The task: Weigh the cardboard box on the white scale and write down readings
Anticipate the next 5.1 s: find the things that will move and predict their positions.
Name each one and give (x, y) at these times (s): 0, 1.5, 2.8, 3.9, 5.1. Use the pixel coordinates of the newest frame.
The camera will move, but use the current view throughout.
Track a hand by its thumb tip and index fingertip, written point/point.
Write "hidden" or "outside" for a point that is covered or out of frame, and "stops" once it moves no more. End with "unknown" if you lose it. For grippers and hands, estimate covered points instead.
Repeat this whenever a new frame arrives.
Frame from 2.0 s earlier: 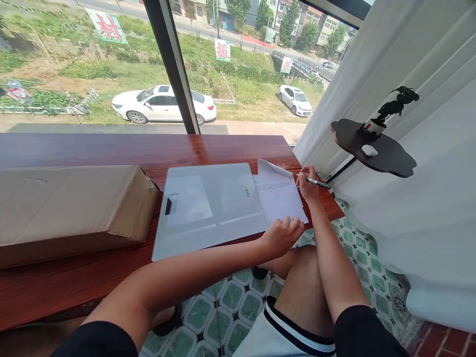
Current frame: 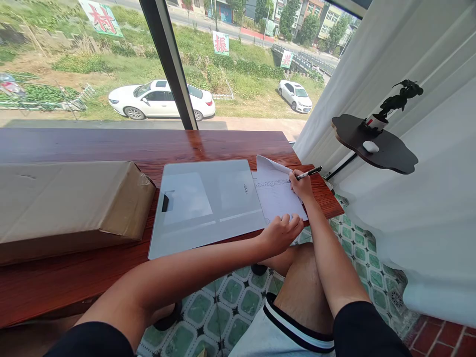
black pen: (306, 175) (273, 174) (259, 180) stops
brown cardboard box: (73, 208) (73, 208) (73, 208) (73, 208) (42, 215)
left hand: (292, 231)/(297, 223) (294, 231)/(296, 224) (186, 239)/(206, 224) outside outside
right hand: (290, 173)/(293, 181) (283, 178)/(282, 172) (262, 162)/(262, 174) (201, 173)/(203, 182) (85, 237)/(120, 196)

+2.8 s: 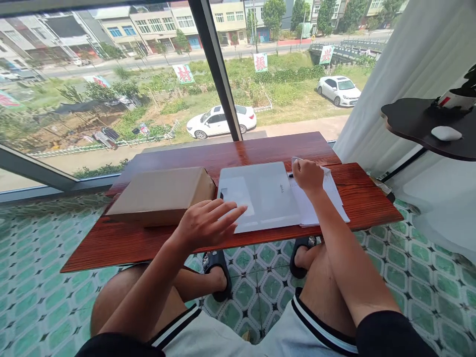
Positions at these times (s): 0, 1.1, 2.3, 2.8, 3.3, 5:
brown cardboard box: (165, 195) (165, 195) (163, 198) (165, 197) (163, 197) (211, 171)
left hand: (235, 220)/(248, 210) (115, 200)/(107, 183) (125, 197)/(126, 191) (125, 195)/(131, 194) (119, 193)/(131, 193) (155, 187)/(169, 171)
right hand: (297, 162)/(297, 174) (245, 172)/(246, 180) (182, 211)/(197, 189) (184, 213)/(195, 190) (179, 215)/(190, 190) (254, 166)/(249, 168)

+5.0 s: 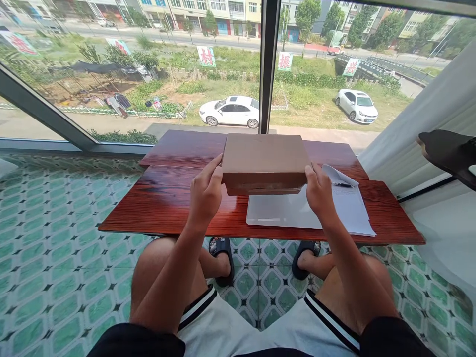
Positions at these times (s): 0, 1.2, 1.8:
brown cardboard box: (265, 163) (301, 174) (301, 176)
left hand: (218, 167)/(225, 155) (259, 182)/(263, 167) (261, 183)/(266, 169)
right hand: (309, 166)/(297, 167) (342, 173)/(333, 180) (341, 173)/(334, 180)

